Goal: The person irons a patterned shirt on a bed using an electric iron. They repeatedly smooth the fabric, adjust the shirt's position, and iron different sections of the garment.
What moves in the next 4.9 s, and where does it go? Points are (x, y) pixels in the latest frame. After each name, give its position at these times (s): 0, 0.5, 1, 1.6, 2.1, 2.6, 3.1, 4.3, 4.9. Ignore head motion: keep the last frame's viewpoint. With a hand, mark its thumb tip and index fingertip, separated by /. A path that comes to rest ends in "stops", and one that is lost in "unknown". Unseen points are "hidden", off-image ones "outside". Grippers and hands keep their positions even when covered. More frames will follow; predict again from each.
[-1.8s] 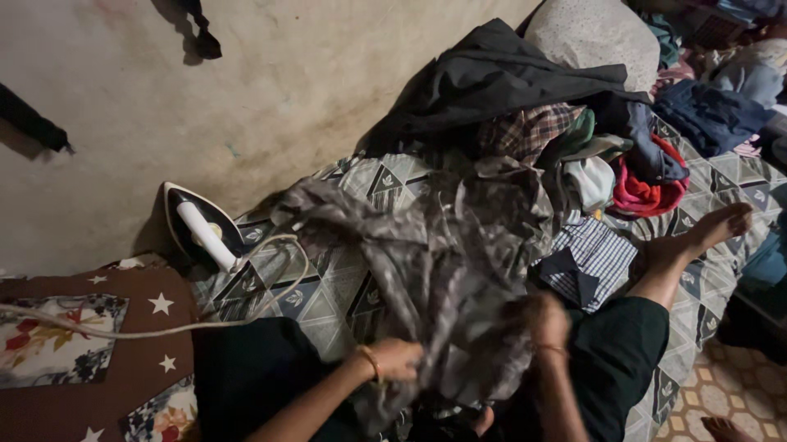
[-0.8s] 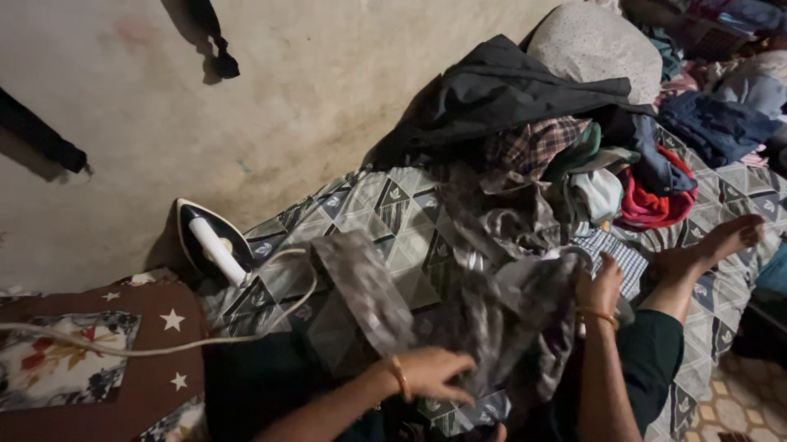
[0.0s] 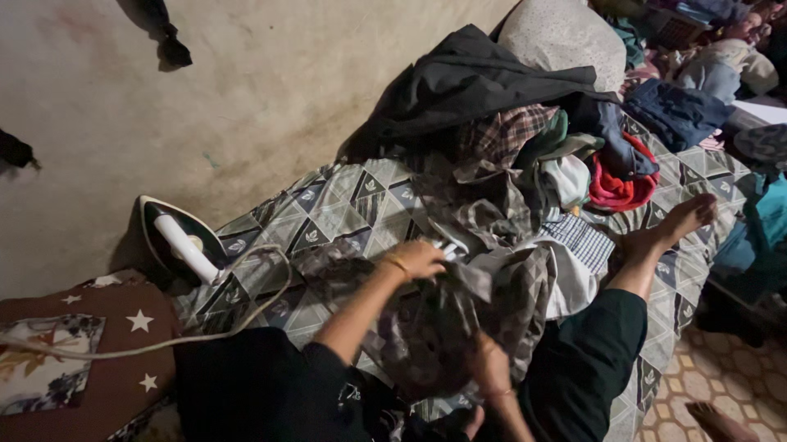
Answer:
grey geometric-patterned shirt: (461, 301) (447, 293) (435, 296) (462, 265) (557, 261) (537, 256) (452, 307) (454, 331) (493, 316)
left hand: (440, 272)/(437, 269) (392, 247)/(389, 251) (388, 256)/(381, 269) (388, 277)/(369, 245) (425, 253)/(421, 231) (389, 189)/(387, 184) (383, 169)/(377, 159) (377, 291)/(371, 289) (314, 226)/(319, 218)
right hand: (467, 345)/(473, 338) (488, 253)/(496, 245) (427, 295)/(433, 275) (488, 204)/(481, 195) (675, 167)/(668, 167) (712, 151)/(711, 146) (579, 261)/(565, 246) (551, 292)/(550, 285) (673, 269)/(665, 253)

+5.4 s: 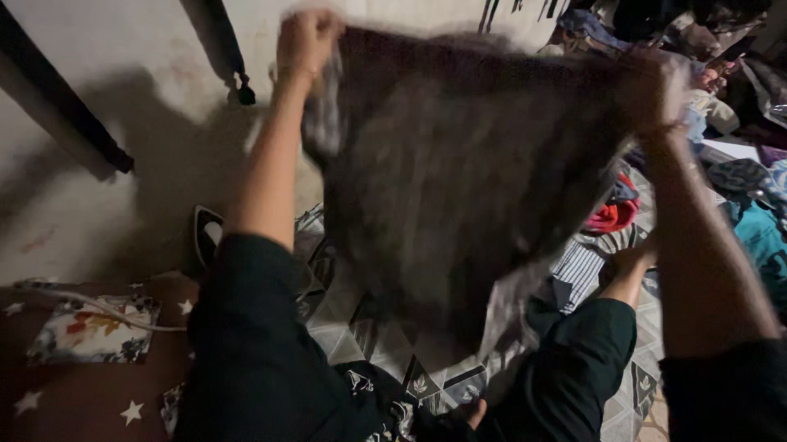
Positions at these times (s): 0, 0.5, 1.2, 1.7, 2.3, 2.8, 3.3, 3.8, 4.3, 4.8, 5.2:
grey geometric-patterned shirt: (455, 172) (452, 183) (421, 275) (418, 291) (426, 297) (422, 298) (410, 295) (417, 300) (411, 297) (423, 286) (419, 280)
left hand: (341, 30)/(338, 36) (314, 200)/(324, 197) (382, 344)/(387, 320) (403, 396)/(409, 384) (359, 286)/(359, 288) (331, 250)/(301, 241) (342, 196)/(333, 193) (272, 218)/(264, 227) (337, 279)/(320, 282) (344, 285)/(337, 284) (352, 291)/(344, 285)
right hand: (587, 127)/(588, 119) (594, 223)/(581, 203) (476, 353)/(478, 332) (468, 411)/(461, 392) (393, 346)/(393, 325) (387, 340)/(384, 332) (394, 334)/(391, 322) (442, 346)/(450, 338) (389, 280)/(388, 267) (389, 215)/(391, 203) (423, 187)/(430, 181)

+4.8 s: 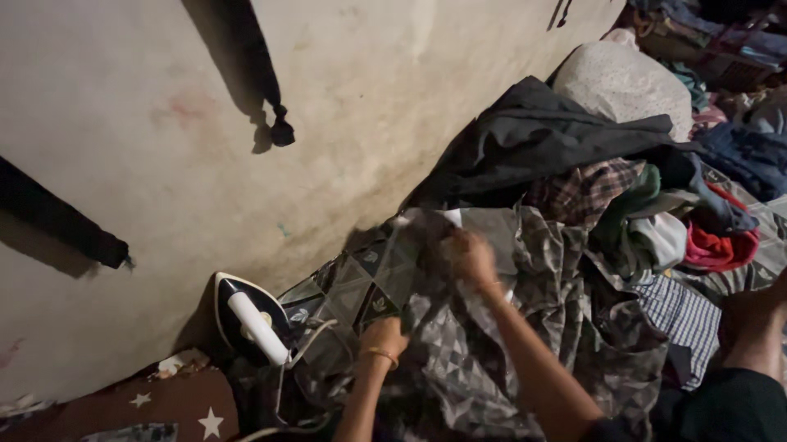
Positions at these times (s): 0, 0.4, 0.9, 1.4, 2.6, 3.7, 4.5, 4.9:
grey geometric-patterned shirt: (504, 338) (499, 334) (499, 328) (470, 309) (498, 358) (523, 366) (484, 345) (492, 345)
left hand: (406, 335)/(396, 331) (419, 346)/(408, 337) (420, 349)/(416, 351) (388, 348)/(386, 339) (364, 401)/(352, 365) (469, 425)/(467, 416) outside (502, 439)/(494, 432)
right hand: (455, 250)/(455, 233) (501, 219)/(508, 210) (471, 228)/(484, 222) (420, 162)/(425, 157) outside (528, 427)/(517, 413) (467, 294)/(480, 286) (471, 288)/(494, 270)

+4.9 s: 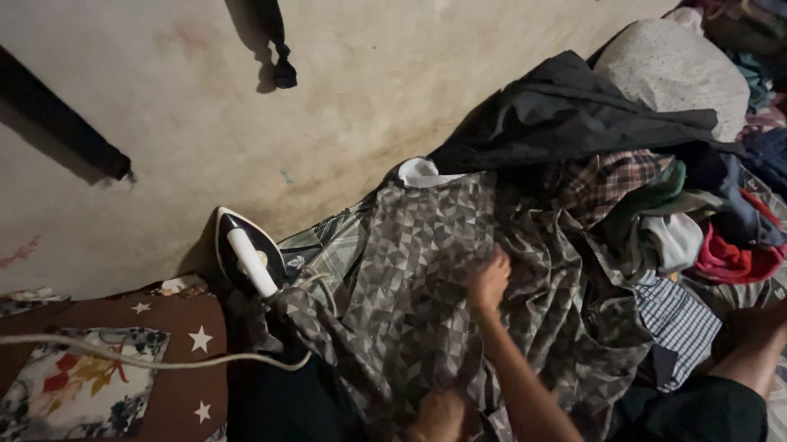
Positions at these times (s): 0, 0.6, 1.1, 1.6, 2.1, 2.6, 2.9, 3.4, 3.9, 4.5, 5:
grey geometric-patterned shirt: (473, 313) (487, 324) (487, 324) (487, 324) (487, 324) (487, 324) (490, 320) (496, 306) (488, 387) (469, 309) (489, 321)
black and white electric iron: (250, 255) (248, 255) (239, 226) (273, 306) (471, 338) (462, 345) (476, 308) (377, 226) (460, 317) (501, 370) (475, 352)
left hand: (468, 403)/(463, 395) (285, 271)/(247, 266) (279, 251)/(251, 242) (306, 337)/(279, 299) (501, 364)/(476, 336) (328, 263)/(327, 276) (310, 289)/(292, 285) (434, 351)/(430, 312) (307, 336)/(247, 301) (366, 278)/(333, 250) (308, 309)/(278, 295)
right hand: (467, 260)/(494, 246) (426, 340)/(427, 322) (361, 411)/(360, 386) (367, 420)/(365, 389) (497, 366)/(485, 344) (466, 333)/(444, 334) (484, 291)/(471, 293) (408, 210)/(395, 217) (518, 299)/(495, 300) (517, 339)/(505, 347) (469, 327)/(464, 328)

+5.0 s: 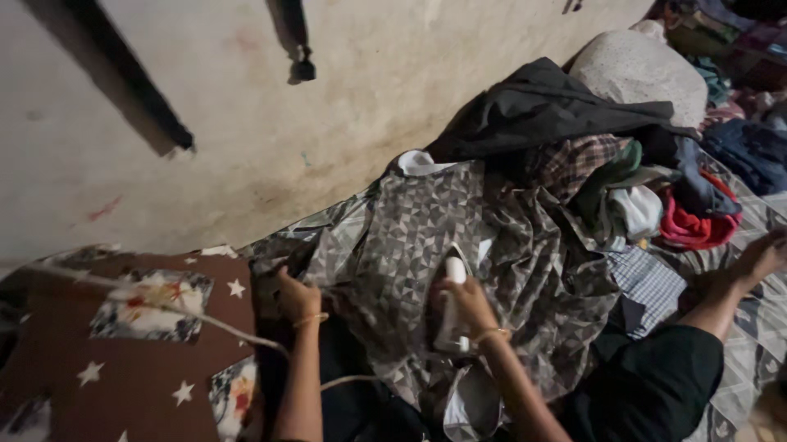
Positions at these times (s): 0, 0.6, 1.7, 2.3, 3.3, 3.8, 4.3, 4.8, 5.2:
grey geometric-patterned shirt: (467, 282) (448, 269) stops
black and white electric iron: (453, 301) (424, 317) (437, 265) (404, 273) (380, 269) (361, 276) (395, 333) (374, 291) (386, 273)
left hand: (309, 278)/(282, 265) (371, 257)/(359, 229) (352, 276)/(357, 244) (347, 297)/(352, 281) (347, 251)/(338, 244) (338, 244)/(333, 236) (337, 237)/(337, 229) (335, 238)/(338, 227) (342, 238)/(346, 223)
right hand: (448, 281)/(444, 285) (420, 320)/(430, 292) (438, 254)/(447, 232) (404, 262)/(413, 240) (376, 264)/(374, 239) (356, 275)/(352, 252) (393, 339)/(388, 322) (368, 296)/(367, 273) (381, 273)/(382, 250)

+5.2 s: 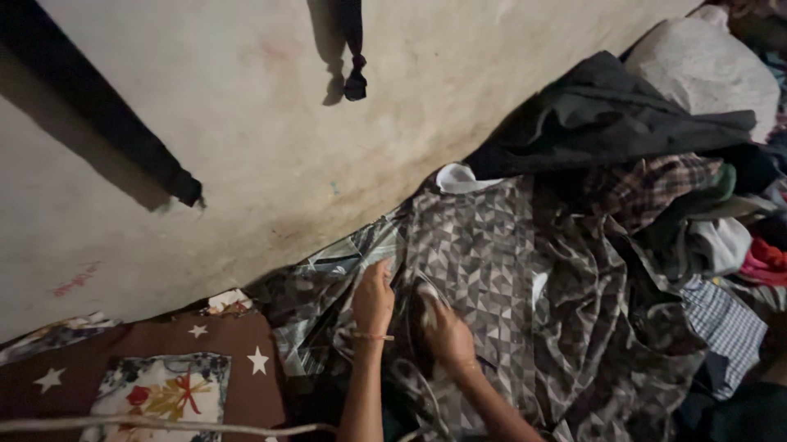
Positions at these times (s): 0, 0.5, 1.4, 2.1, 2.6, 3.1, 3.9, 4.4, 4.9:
black and white electric iron: (433, 319) (451, 357) (455, 285) (496, 268) (508, 340) (483, 341) (432, 314) (421, 291) (416, 271)
left hand: (382, 279)/(386, 261) (384, 300)/(379, 302) (383, 302)/(377, 303) (394, 295)/(377, 297) (400, 296)/(379, 288) (404, 290)/(382, 280) (393, 284)/(384, 281) (381, 280)/(376, 269) (379, 267)/(368, 256)
right hand: (428, 319)/(427, 291) (445, 359)/(443, 321) (453, 277)/(458, 250) (502, 255)/(512, 232) (515, 332)/(524, 302) (489, 336)/(500, 304) (432, 312)/(436, 282) (415, 282)/(415, 253) (419, 255)/(424, 232)

